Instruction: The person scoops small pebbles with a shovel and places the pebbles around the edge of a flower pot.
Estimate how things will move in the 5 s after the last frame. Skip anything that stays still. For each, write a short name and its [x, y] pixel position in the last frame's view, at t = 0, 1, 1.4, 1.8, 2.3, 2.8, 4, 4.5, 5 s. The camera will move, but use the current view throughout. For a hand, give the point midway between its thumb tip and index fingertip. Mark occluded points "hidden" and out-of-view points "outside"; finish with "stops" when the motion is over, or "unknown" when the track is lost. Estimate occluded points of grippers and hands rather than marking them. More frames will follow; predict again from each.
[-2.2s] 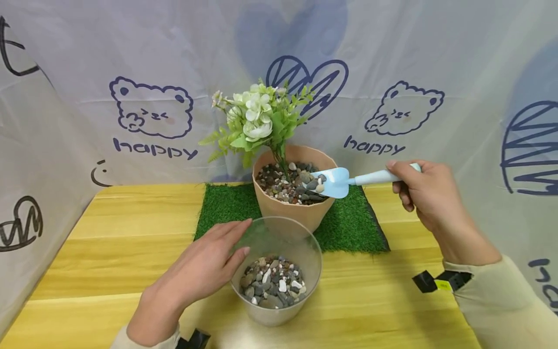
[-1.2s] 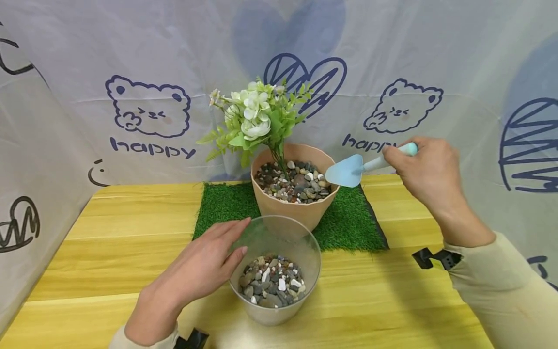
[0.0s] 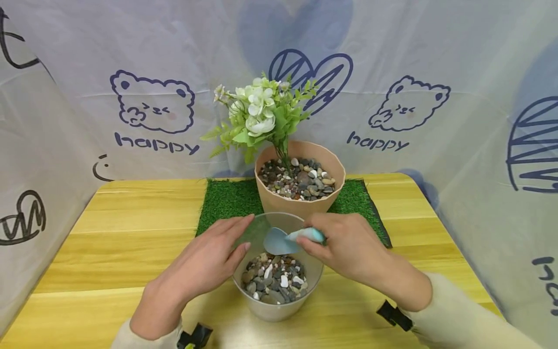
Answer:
light blue small shovel: [286, 240] [272, 264] [285, 253] [286, 258] [285, 271] [285, 277] [282, 274] [285, 269] [288, 266]
right hand: [301, 235] [286, 256] [298, 247] [295, 247] [295, 251] [296, 252] [311, 242] [316, 236] [323, 232]

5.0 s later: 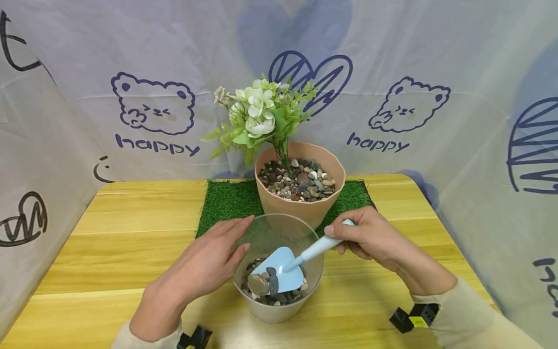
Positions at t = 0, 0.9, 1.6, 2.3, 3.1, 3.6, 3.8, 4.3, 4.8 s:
light blue small shovel: [288, 268] [329, 199] [345, 175] [353, 170] [345, 166] [295, 226] [283, 242] [274, 250] [274, 256]
right hand: [323, 233] [366, 180] [377, 162] [383, 155] [381, 156] [324, 206] [304, 225] [286, 241] [288, 240]

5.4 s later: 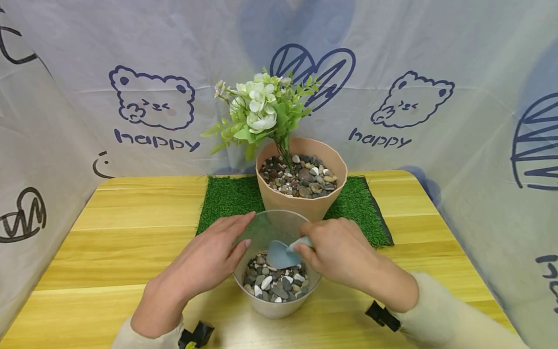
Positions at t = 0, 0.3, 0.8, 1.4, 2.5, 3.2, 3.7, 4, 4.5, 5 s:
light blue small shovel: [287, 252] [284, 261] [280, 273] [281, 279] [282, 274] [284, 262] [282, 265] [285, 266] [308, 241] [345, 170]
right hand: [299, 245] [294, 246] [294, 253] [293, 259] [301, 249] [318, 234] [319, 236] [321, 235] [351, 215] [380, 160]

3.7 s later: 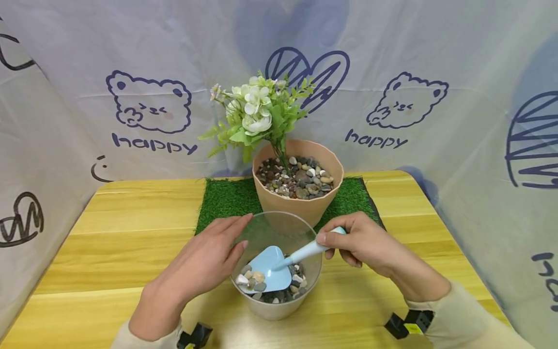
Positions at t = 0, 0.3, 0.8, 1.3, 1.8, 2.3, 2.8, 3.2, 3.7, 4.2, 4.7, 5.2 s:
light blue small shovel: [279, 266] [282, 267] [304, 241] [340, 171] [331, 163] [333, 148] [334, 152] [332, 161] [291, 233] [282, 240] [268, 254] [290, 270]
right hand: [315, 236] [317, 236] [346, 215] [375, 160] [354, 155] [356, 143] [351, 151] [366, 155] [312, 220] [295, 239] [281, 249] [297, 252]

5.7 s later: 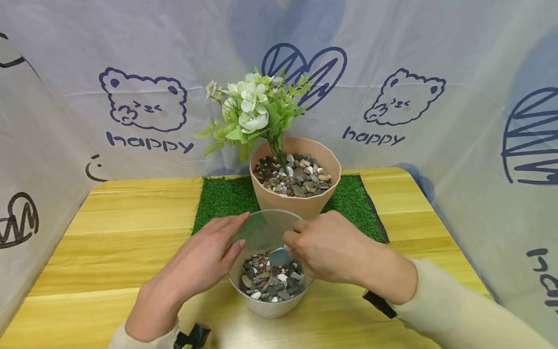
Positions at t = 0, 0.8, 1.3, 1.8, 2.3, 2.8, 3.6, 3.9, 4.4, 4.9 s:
light blue small shovel: [281, 256] [288, 259] [288, 265] [287, 267] [287, 270] [285, 278] [286, 268] [288, 264] [298, 241] [323, 191]
right hand: [292, 248] [295, 245] [297, 248] [294, 248] [294, 246] [294, 249] [311, 228] [316, 223] [332, 209] [360, 172]

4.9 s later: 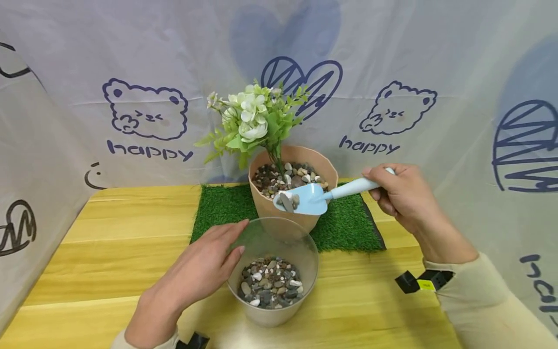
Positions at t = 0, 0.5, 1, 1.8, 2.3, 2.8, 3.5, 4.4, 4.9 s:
light blue small shovel: [321, 198] [344, 165] [348, 165] [349, 171] [344, 170] [303, 207] [274, 252] [280, 255] [280, 266]
right hand: [356, 179] [373, 156] [375, 157] [379, 159] [377, 160] [343, 189] [288, 243] [295, 248] [292, 253]

